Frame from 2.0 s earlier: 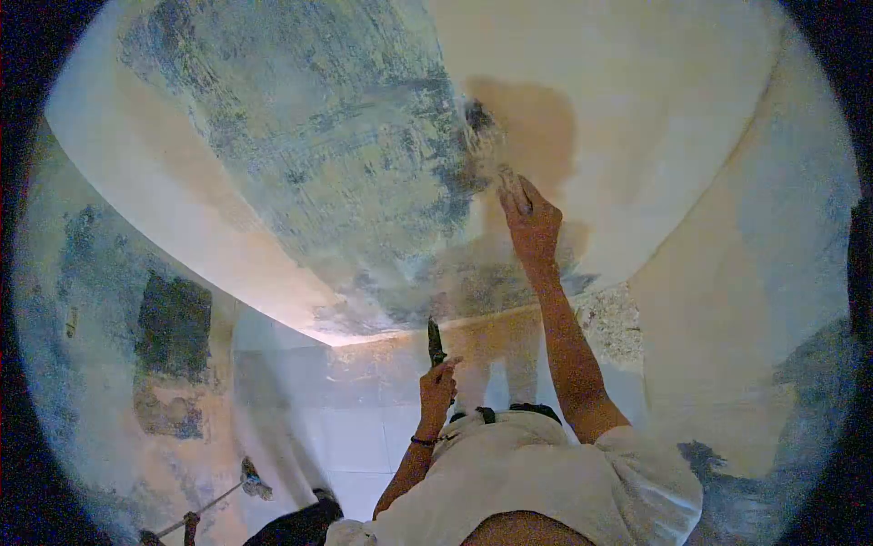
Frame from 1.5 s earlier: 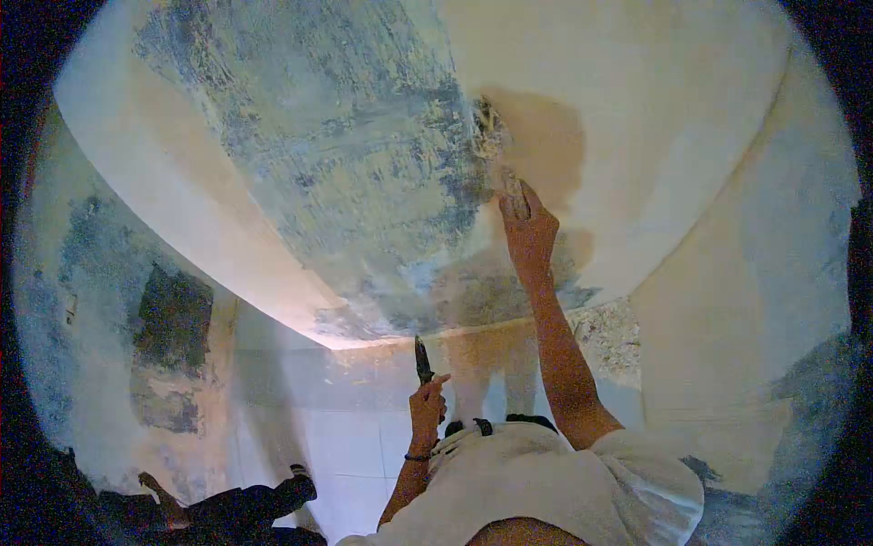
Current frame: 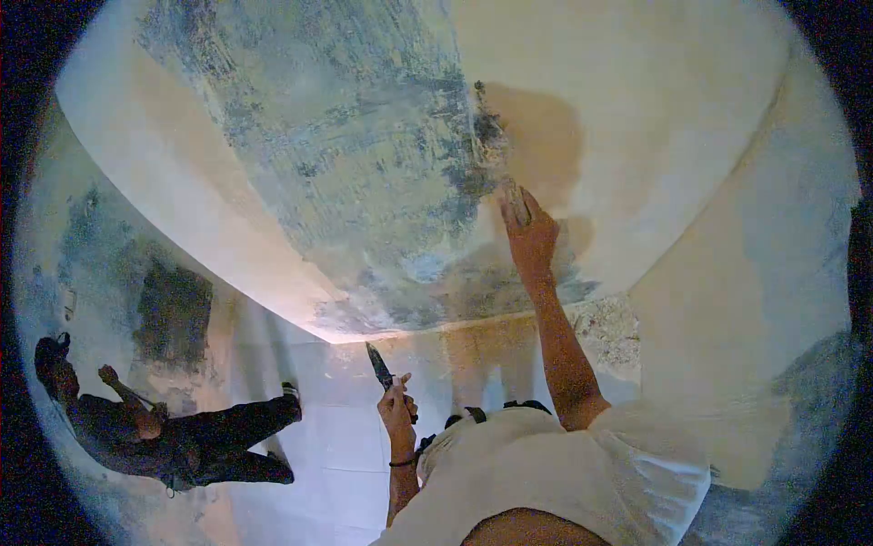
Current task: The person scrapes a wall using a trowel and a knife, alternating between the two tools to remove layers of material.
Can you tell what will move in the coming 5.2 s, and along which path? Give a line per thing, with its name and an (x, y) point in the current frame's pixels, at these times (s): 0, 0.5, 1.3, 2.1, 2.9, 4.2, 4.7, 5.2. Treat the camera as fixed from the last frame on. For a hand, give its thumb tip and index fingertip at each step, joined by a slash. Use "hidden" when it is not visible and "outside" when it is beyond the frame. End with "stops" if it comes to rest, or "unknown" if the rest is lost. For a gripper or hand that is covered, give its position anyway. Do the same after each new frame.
plaster-covered metal trowel: (498, 158) (486, 146) (491, 127) (491, 131) outside outside (484, 130) outside
left hand: (397, 381)/(409, 379) (405, 382)/(421, 382) (404, 379)/(412, 374) (405, 375)/(415, 368) (395, 385)/(404, 375) (398, 388)/(410, 383) (414, 384)/(424, 379) (400, 382)/(411, 377)
right hand: (502, 203)/(520, 191) (490, 188)/(509, 173) (492, 173)/(511, 155) (495, 177)/(518, 154) (488, 22)/(515, 3) (476, 15)/outside (491, 164)/(512, 142) outside

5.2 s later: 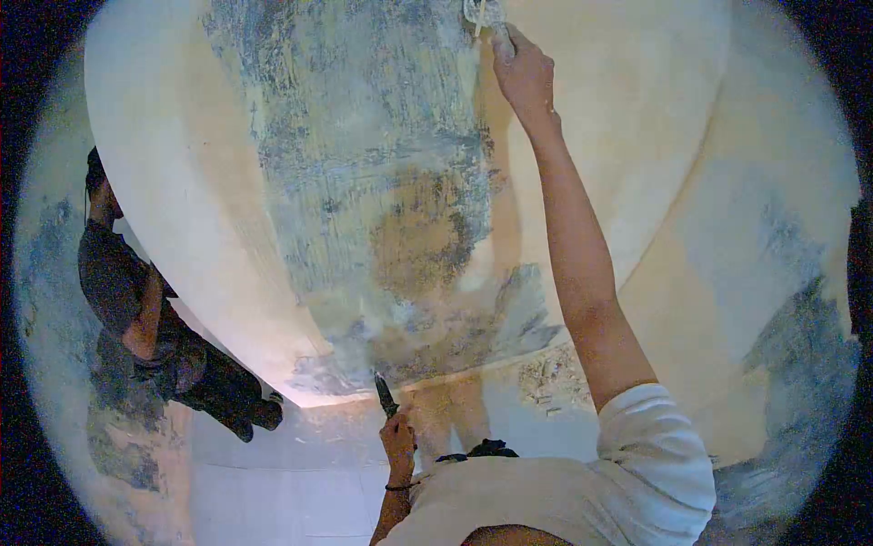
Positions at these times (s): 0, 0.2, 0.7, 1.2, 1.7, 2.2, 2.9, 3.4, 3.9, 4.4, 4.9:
plaster-covered metal trowel: (488, 20) (491, 63) (499, 192) (496, 213) (513, 248) (509, 221) (479, 284) (485, 261) (476, 306) (468, 343) (461, 373)
dark pointed knife: (387, 400) (385, 402) (385, 399) (375, 401) (376, 404) (393, 396) (426, 346) (445, 346) (518, 324) (494, 340) (576, 320)
left hand: (403, 412)/(412, 408) (403, 412)/(411, 408) (401, 413)/(408, 407) (389, 415)/(400, 413) (389, 416)/(400, 413) (406, 408)/(415, 405) (439, 351)/(443, 354) (461, 353)/(461, 353) (537, 343)/(526, 338) (517, 367)/(499, 350) (589, 348)/(570, 322)
right hand: (495, 41)/(508, 26) (498, 83)/(511, 66) (507, 219)/(516, 203) (498, 238)/(513, 222) (514, 272)/(528, 259) (513, 252)/(519, 250) (483, 313)/(480, 305) (491, 287)/(490, 278) (461, 375)/(463, 373) (466, 388)/(469, 386) (489, 394)/(492, 394)

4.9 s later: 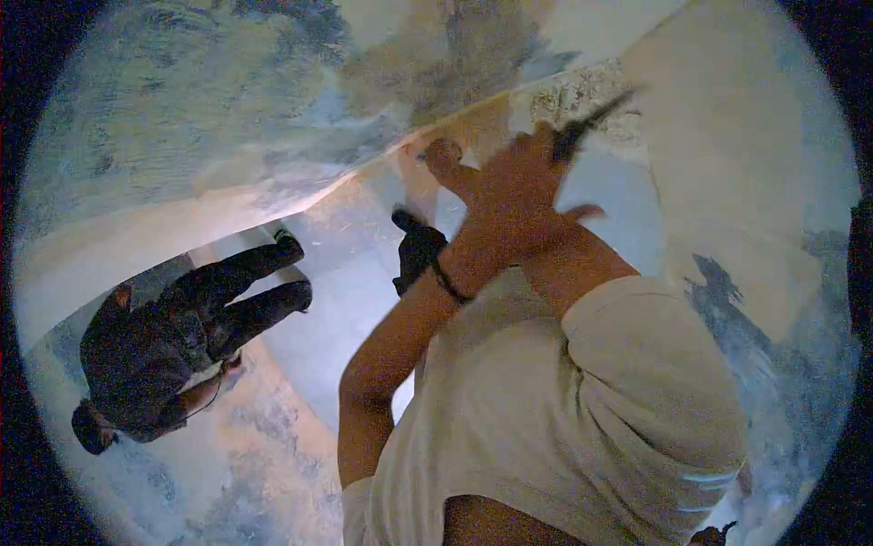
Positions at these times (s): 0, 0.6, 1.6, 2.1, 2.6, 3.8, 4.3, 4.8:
plaster-covered metal trowel: (421, 156) (411, 162) (412, 159) (400, 167) hidden (374, 59) (346, 24) (357, 33)
dark pointed knife: (573, 134) (558, 146) (453, 138) (439, 134) (383, 148) (341, 194) (334, 202) (332, 198)
left hand: (594, 208)/(559, 136) (578, 232)/(544, 159) (497, 209)/(465, 156) (480, 170)/(446, 140) (406, 163)/(395, 155) (362, 204)/(356, 204) (354, 211)/(343, 213) (352, 207)/(334, 202)
right hand: (465, 178)/(471, 174) (445, 179)/(451, 174) (431, 173)/(436, 170) (445, 177)/(451, 175) (409, 174)/(414, 172) (380, 97)/(389, 94) (358, 55)/(364, 61) (370, 68)/(376, 73)

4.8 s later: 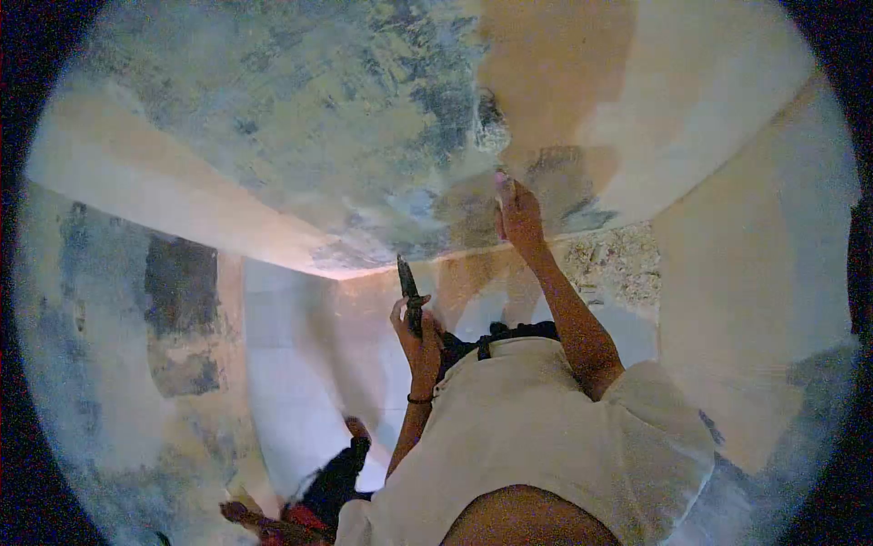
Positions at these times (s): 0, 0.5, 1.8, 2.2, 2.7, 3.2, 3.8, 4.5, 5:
plaster-covered metal trowel: (495, 147) (504, 164) (485, 140) (487, 110) (481, 128) (487, 116) (441, 47) outside (402, 33)
dark pointed knife: (411, 292) (413, 292) (411, 289) (410, 291) (396, 289) (310, 251) (182, 206) (193, 181) (203, 179)
left hand: (428, 309)/(409, 297) (429, 309)/(400, 292) (422, 305)/(422, 308) (422, 308)/(423, 309) (408, 306)/(411, 306) (327, 263)/(328, 266) (188, 202)/(183, 206) (203, 183)/(191, 184) (211, 183)/(196, 179)
right hand: (496, 187)/(494, 193) (503, 183)/(507, 199) (491, 174)/(494, 163) (484, 156)/(488, 158) (486, 201)/(497, 180) (498, 184)/(516, 153) (443, 99)/(474, 77) outside (396, 73)/(433, 61)

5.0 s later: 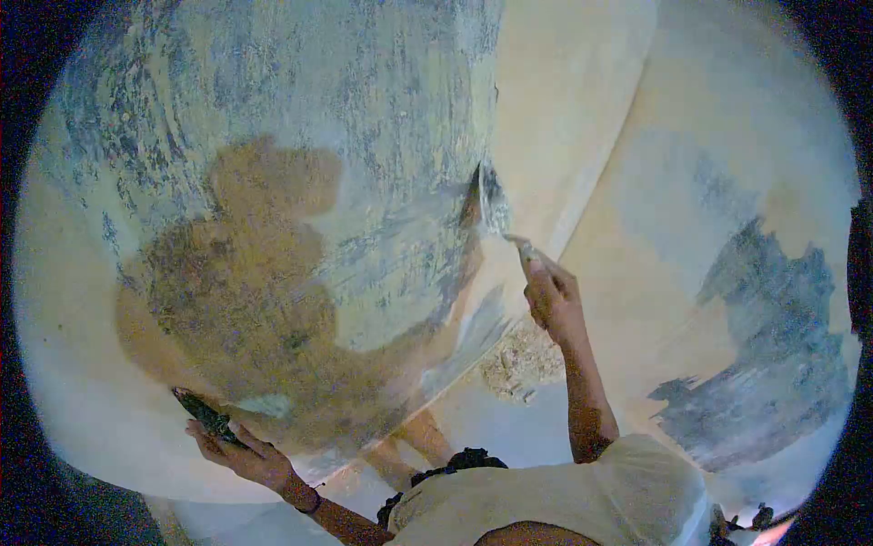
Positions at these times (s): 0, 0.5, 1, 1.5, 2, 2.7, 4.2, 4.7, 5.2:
plaster-covered metal trowel: (502, 231) (553, 42) (526, 127) (555, 103) (501, 264) (588, 63) (518, 188) (550, 90) (524, 184)
right hand: (535, 261)/(522, 250) (597, 76)/(576, 81) (568, 165)/(554, 165) (606, 137)/(592, 149) (529, 292)/(518, 287) (606, 72)/(588, 91) (545, 230)/(540, 222) (577, 123)/(563, 133) (551, 219)/(540, 218)

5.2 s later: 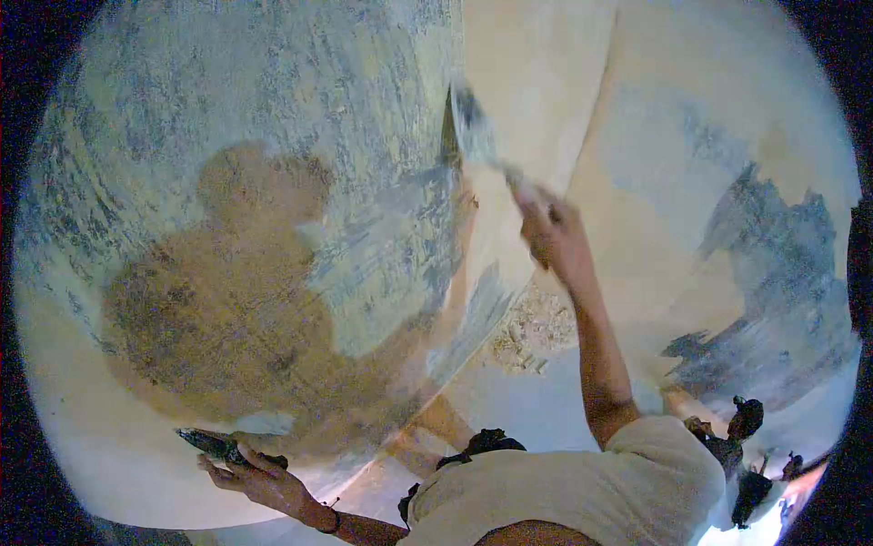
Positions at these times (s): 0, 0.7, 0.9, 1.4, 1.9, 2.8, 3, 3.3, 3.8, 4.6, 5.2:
plaster-covered metal trowel: (490, 158) (500, 79) (549, 30) (487, 237) (501, 74) (487, 242) (491, 113) (501, 66) (486, 254) (503, 94) (493, 234)
right hand: (524, 192)/(514, 192) (548, 105)/(542, 139) (546, 2)/(537, 31) (518, 260)/(506, 260) (545, 107)/(533, 119) (511, 266)/(505, 265) (526, 148)/(518, 168) (543, 95)/(527, 111) (508, 280)/(501, 277) (535, 129)/(532, 151) (515, 260)/(509, 260)

